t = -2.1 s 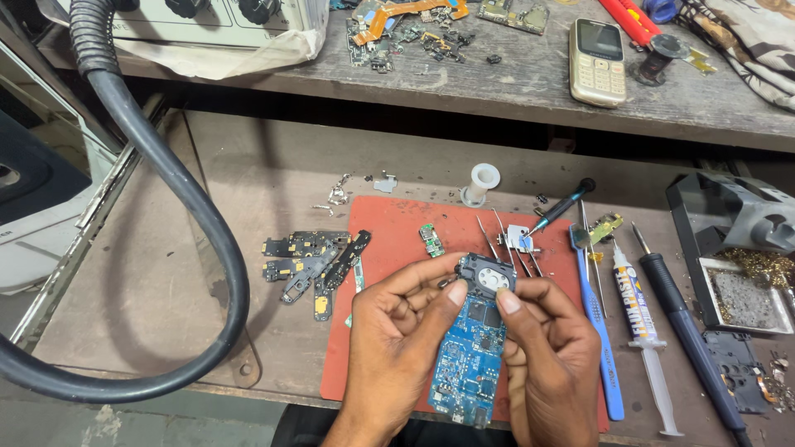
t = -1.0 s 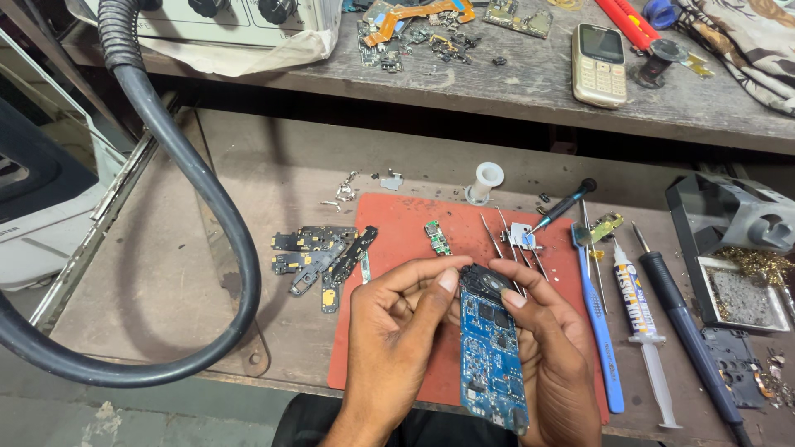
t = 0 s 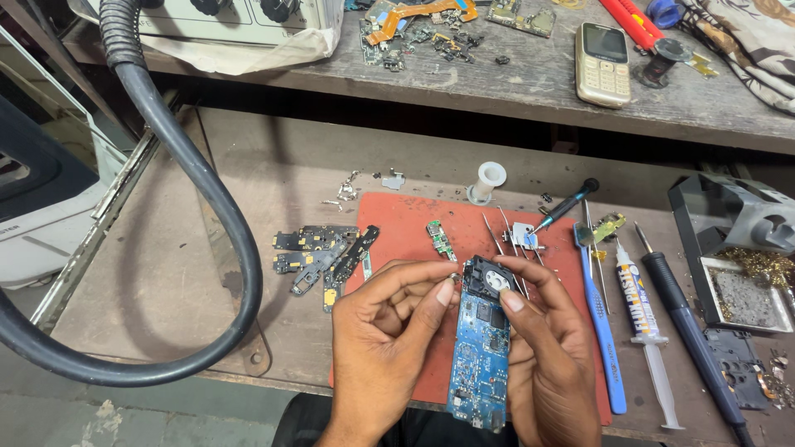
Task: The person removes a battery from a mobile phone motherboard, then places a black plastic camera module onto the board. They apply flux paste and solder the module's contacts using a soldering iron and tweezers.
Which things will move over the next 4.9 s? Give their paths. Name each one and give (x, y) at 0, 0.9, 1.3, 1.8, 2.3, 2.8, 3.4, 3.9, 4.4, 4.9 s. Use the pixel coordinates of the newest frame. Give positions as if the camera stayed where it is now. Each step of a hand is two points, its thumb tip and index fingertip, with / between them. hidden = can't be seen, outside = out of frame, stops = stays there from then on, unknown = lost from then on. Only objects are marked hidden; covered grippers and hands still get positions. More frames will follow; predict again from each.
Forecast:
blue phone motherboard: (482, 344) (501, 339) (505, 346) (502, 340) (496, 323) (500, 299) (496, 273) (473, 246) (474, 240) (471, 236)
flux paste syringe: (647, 330) (647, 330) (647, 330) (647, 330) (647, 330) (647, 330) (647, 330) (646, 323) (671, 330) (733, 303)
left hand: (448, 291)/(455, 264) (442, 312)/(448, 273) (447, 305)/(454, 280) (449, 315)/(444, 276) (443, 314)/(439, 251) (451, 334)/(467, 276) (455, 316)/(460, 257) (440, 295)/(435, 240) (441, 291)/(434, 233) (439, 290)/(431, 231)
right hand: (511, 300)/(503, 263) (516, 291)/(504, 250) (512, 293)/(490, 250) (513, 287)/(498, 255) (499, 330)/(501, 261) (538, 299)/(545, 248) (583, 296)/(600, 249) (644, 320)/(663, 295) (658, 332)/(687, 305) (732, 334)/(772, 318)

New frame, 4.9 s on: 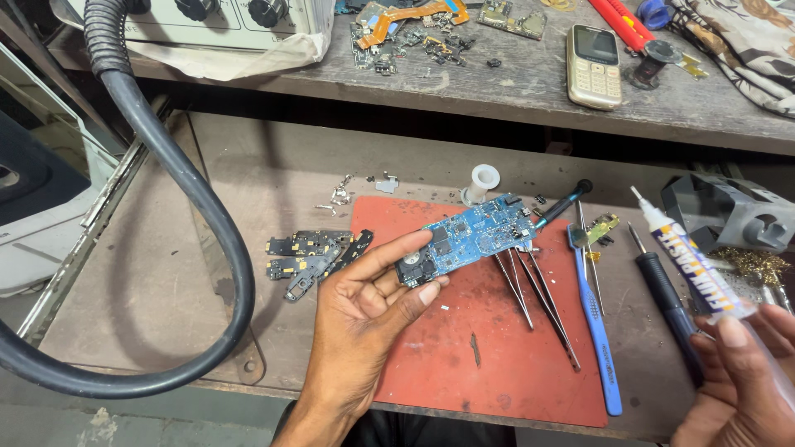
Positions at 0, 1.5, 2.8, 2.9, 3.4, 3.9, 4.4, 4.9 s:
blue phone motherboard: (466, 240) (459, 239) (472, 247) (474, 250) (491, 260) stops
flux paste syringe: (727, 304) (679, 301) (602, 336) stops
left hand: (434, 294)/(426, 235) (430, 292)/(421, 235) (437, 305)/(430, 243) (438, 307)/(431, 244) (447, 316)/(444, 252) stops
right hand: (726, 335)/(766, 319) (703, 328)/(726, 336) (744, 329)/(658, 365) (736, 328)/(657, 365) (719, 322)/(654, 358) (717, 321)/(653, 357) (715, 317)/(653, 353) (711, 314)/(657, 351)

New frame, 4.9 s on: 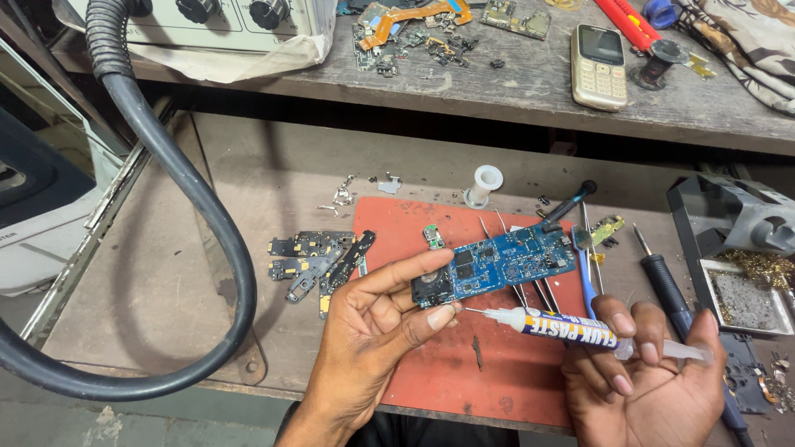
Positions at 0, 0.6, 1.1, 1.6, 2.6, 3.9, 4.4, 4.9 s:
blue phone motherboard: (493, 264) (493, 264) (491, 263) (492, 259) (493, 245) (485, 244) stops
flux paste syringe: (601, 335) (600, 336) (598, 334) (599, 333) (687, 325) (653, 330) (654, 325) (651, 339)
left hand: (445, 316)/(447, 253) (447, 317)/(447, 253) (450, 316)/(447, 250) (450, 316)/(448, 251) (456, 298)/(450, 240) stops
right hand: (714, 314)/(658, 352) (713, 314)/(655, 353) (712, 313)/(653, 352) (715, 315)/(657, 351) (739, 362)/(703, 362) (641, 347)/(649, 322) (652, 350)/(675, 320) (656, 358)/(674, 342)

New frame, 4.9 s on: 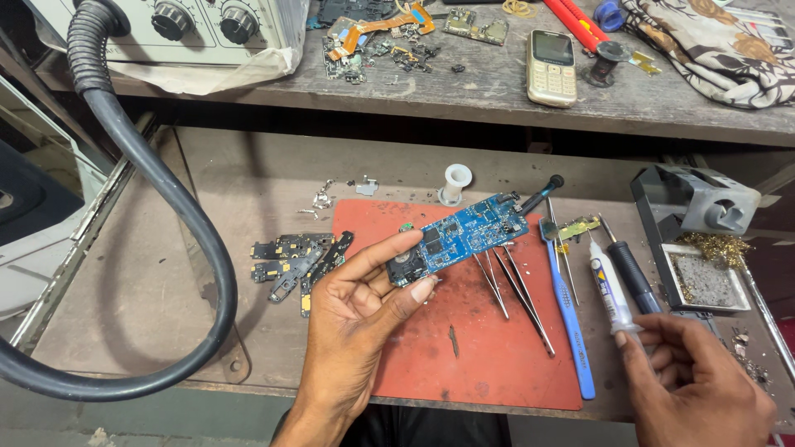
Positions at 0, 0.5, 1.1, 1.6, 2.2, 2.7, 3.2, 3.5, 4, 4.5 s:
blue phone motherboard: (458, 240) (457, 240) (459, 240) (448, 238) (448, 246) (450, 246) (456, 275) (454, 274) (454, 271) (463, 257)
flux paste syringe: (622, 320) (602, 294) (596, 286) stops
blue soldering iron with black grip: (648, 300) (648, 300) (660, 310) (713, 300) (726, 313) (696, 327) (654, 333) (643, 336) (628, 330) (627, 321)
left hand: (428, 291)/(419, 236) (426, 294)/(417, 237) (428, 292)/(420, 237) (425, 287)/(412, 232) (425, 293)/(414, 239) (426, 294)/(417, 239) (434, 318)/(438, 269) (431, 317)/(431, 264) (436, 311)/(432, 259) (438, 300)/(428, 243)
right hand: (630, 340)/(646, 323) (622, 317)/(636, 293) (649, 312)/(675, 305) (704, 299)/(715, 289) (734, 329)/(733, 321) (676, 320)/(735, 326) (623, 315)/(641, 322) (610, 315)/(632, 320) (597, 301)/(615, 317) (609, 293)/(614, 307)

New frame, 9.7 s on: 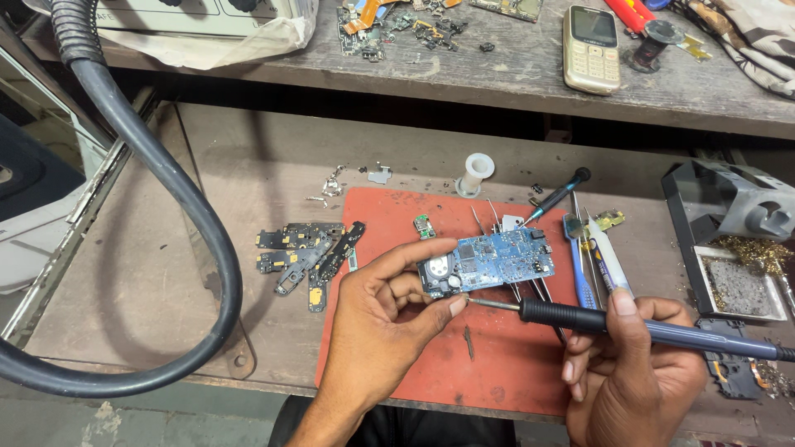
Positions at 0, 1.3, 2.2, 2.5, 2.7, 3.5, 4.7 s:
blue phone motherboard: (486, 263) (479, 252) (479, 251) (477, 251) (478, 252) (473, 252) (469, 255)
blue soldering iron with black grip: (648, 332) (642, 335) (647, 336) (639, 333) (638, 333) (624, 342) (610, 354)
left hand: (462, 306)/(452, 244) (455, 301)/(442, 233) (450, 298)/(443, 237) (449, 296)/(442, 237) (450, 301)/(443, 239) (450, 301)/(439, 239) (444, 300)/(435, 239)
right hand: (625, 296)/(628, 313) (618, 309)/(607, 304) (630, 312)/(614, 316) (616, 309)/(609, 307) (616, 309)/(604, 310) (598, 316)/(600, 317) (584, 331)/(590, 330)

